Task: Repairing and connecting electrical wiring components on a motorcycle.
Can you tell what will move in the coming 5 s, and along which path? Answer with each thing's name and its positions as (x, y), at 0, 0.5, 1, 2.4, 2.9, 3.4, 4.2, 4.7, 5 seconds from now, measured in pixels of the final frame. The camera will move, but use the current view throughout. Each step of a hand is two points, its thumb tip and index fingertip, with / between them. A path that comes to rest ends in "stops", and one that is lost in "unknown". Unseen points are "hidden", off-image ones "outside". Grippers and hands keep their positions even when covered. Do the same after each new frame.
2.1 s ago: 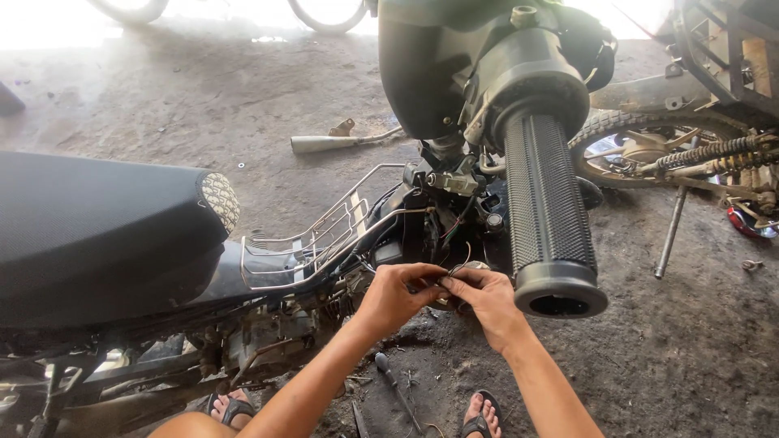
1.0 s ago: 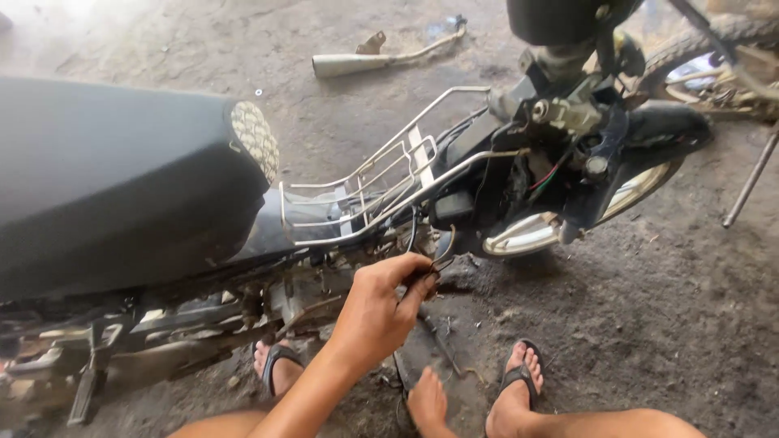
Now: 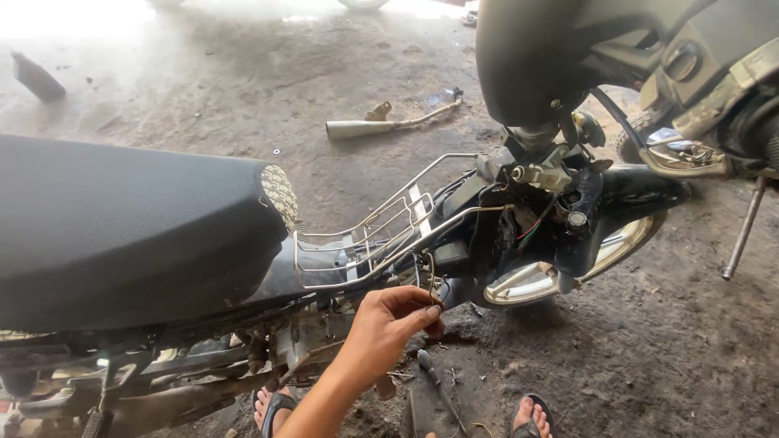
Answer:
metal scissors: (413, 420) (433, 406) (493, 349) (518, 360) (524, 360) (563, 333) (586, 322) (554, 345) (548, 338)
thin electrical wire bundle: (435, 301) (456, 302) (449, 296) (461, 313) (466, 321) (493, 324) (493, 314) (476, 313) (473, 309)
left hand: (434, 310)/(439, 309) (453, 305)/(458, 304) (445, 297)/(450, 299) (459, 320)/(463, 317) (464, 325)/(468, 323) (485, 339)/(487, 326) (489, 323)/(490, 310) (476, 315)/(485, 309) (480, 313)/(485, 308)
right hand: (522, 391)/(539, 402) (415, 406)/(420, 406) (480, 357)/(489, 352) (485, 351)/(494, 351) (486, 348)/(496, 348) (499, 331)/(498, 322) (519, 315)/(510, 315) (508, 337)/(531, 308) (509, 335)/(531, 307)

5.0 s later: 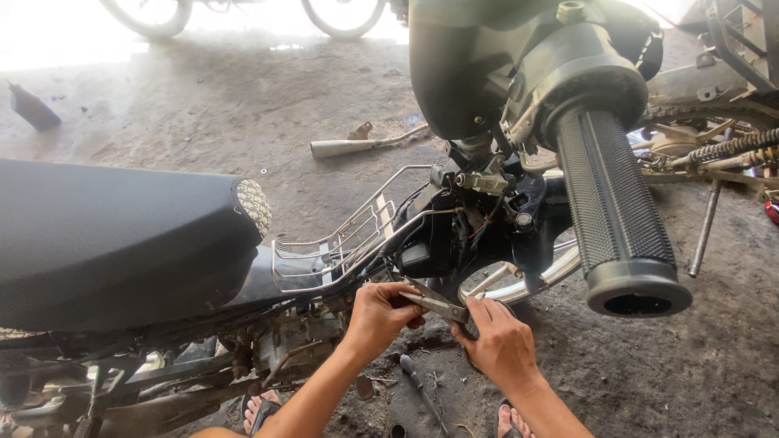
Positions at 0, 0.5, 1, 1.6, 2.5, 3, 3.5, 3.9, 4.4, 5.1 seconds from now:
metal scissors: (452, 311) (449, 307) (449, 306) (448, 302) (445, 300) (446, 291) (463, 297) (474, 308) (496, 316) (511, 304)
thin electrical wire bundle: (417, 301) (415, 288) (418, 289) (414, 286) (410, 282) (412, 273) (424, 291) (431, 321) (451, 309) (456, 311)
left hand: (424, 304)/(428, 300) (426, 297)/(429, 285) (426, 293)/(428, 291) (423, 290)/(423, 288) (422, 288)/(425, 284) (420, 284)/(421, 283) (424, 293)/(419, 291) (432, 306)/(426, 293) (443, 321)/(449, 305) (448, 316)/(451, 306)
right hand: (452, 324)/(471, 297) (445, 321)/(471, 302) (446, 317)/(468, 299) (445, 309)/(466, 288) (445, 307)/(465, 291) (451, 304)/(469, 287) (452, 306)/(455, 311) (446, 333)/(445, 324) (462, 319)/(465, 304) (476, 309)/(478, 300)

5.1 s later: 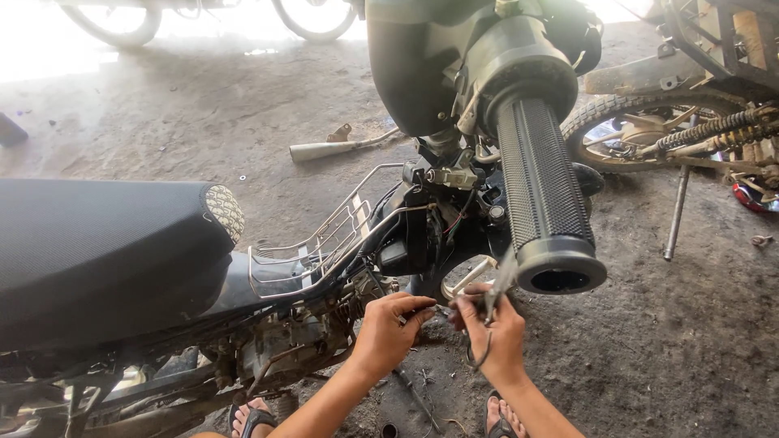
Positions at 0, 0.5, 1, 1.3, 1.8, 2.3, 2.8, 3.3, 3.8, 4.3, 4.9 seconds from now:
metal scissors: (493, 298) (449, 314) (440, 304) (438, 301) (438, 300) (435, 300) (428, 291) (428, 286) (427, 284) (426, 289) (445, 287)
thin electrical wire bundle: (439, 308) (416, 294) (405, 290) (403, 287) (403, 287) (399, 286) (395, 281) (394, 276) (394, 273) (392, 275) (406, 283)
left hand: (431, 313)/(434, 303) (423, 299)/(421, 292) (416, 294)/(416, 288) (416, 294)/(412, 290) (412, 290)/(410, 288) (409, 290)/(413, 289) (397, 279)/(403, 284) (397, 276)/(404, 281) (396, 275)/(403, 278) (396, 278)/(402, 279) (404, 282)/(408, 289)
right hand: (459, 304)/(461, 296) (443, 326)/(463, 314) (441, 315)/(461, 294) (438, 314)/(460, 291) (435, 312)/(457, 289) (432, 311)/(454, 283) (430, 301)/(447, 273) (432, 295)/(448, 270) (431, 296)/(447, 273) (424, 298)/(446, 275) (436, 299)/(428, 310)

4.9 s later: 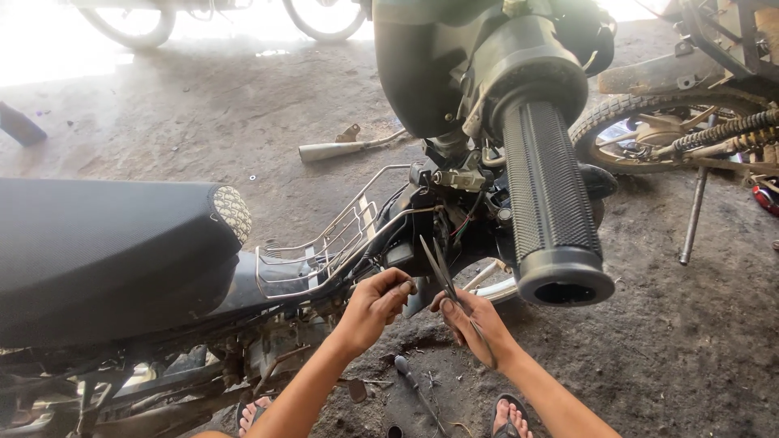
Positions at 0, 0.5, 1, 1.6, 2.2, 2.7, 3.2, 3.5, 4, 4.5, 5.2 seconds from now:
metal scissors: (450, 290) (465, 375) outside outside outside outside hidden hidden hidden hidden hidden
thin electrical wire bundle: (411, 286) (413, 274) (414, 276) (408, 300) (421, 296) (432, 286) (449, 267) (452, 258) (450, 252) (451, 248) (453, 245)
left hand: (409, 285)/(413, 291) (409, 278)/(417, 271) (410, 278)/(409, 271) (405, 287)/(403, 268) (382, 279)/(384, 263) (415, 303)/(418, 288) (436, 279)/(430, 272) (444, 243)/(444, 228) (448, 241)/(443, 231) (443, 239)/(446, 226) (444, 248)/(448, 236)
right hand: (442, 302)/(434, 313) (453, 383)/(473, 373) outside/(448, 437) (413, 316)/(408, 306) (437, 303)/(431, 294) (453, 283)/(442, 280) (464, 265)/(454, 257) (460, 257)/(457, 253) (459, 255)/(453, 253) (456, 252)/(447, 246) (462, 245)/(457, 241)

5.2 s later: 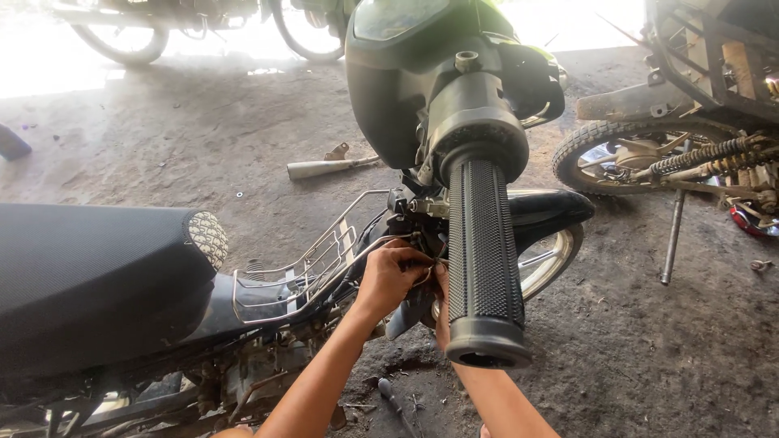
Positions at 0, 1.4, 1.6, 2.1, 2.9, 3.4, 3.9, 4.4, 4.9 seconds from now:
right hand: (441, 267)/(437, 262) (436, 271)/(436, 267) (438, 275)/(439, 266) (439, 276)/(439, 268) (473, 308)/(468, 301) (484, 320)/(476, 314) stops

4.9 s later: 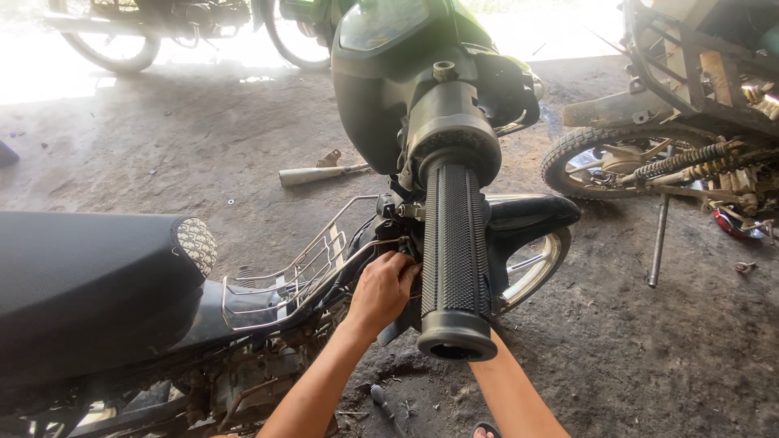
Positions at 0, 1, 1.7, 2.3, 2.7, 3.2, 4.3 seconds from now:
right hand: (482, 323)/(469, 320) (444, 267)/(429, 267) (445, 265)/(430, 264) (463, 279)/(450, 278) (443, 266)/(427, 264) (443, 266)/(427, 264) (452, 271)/(433, 273)

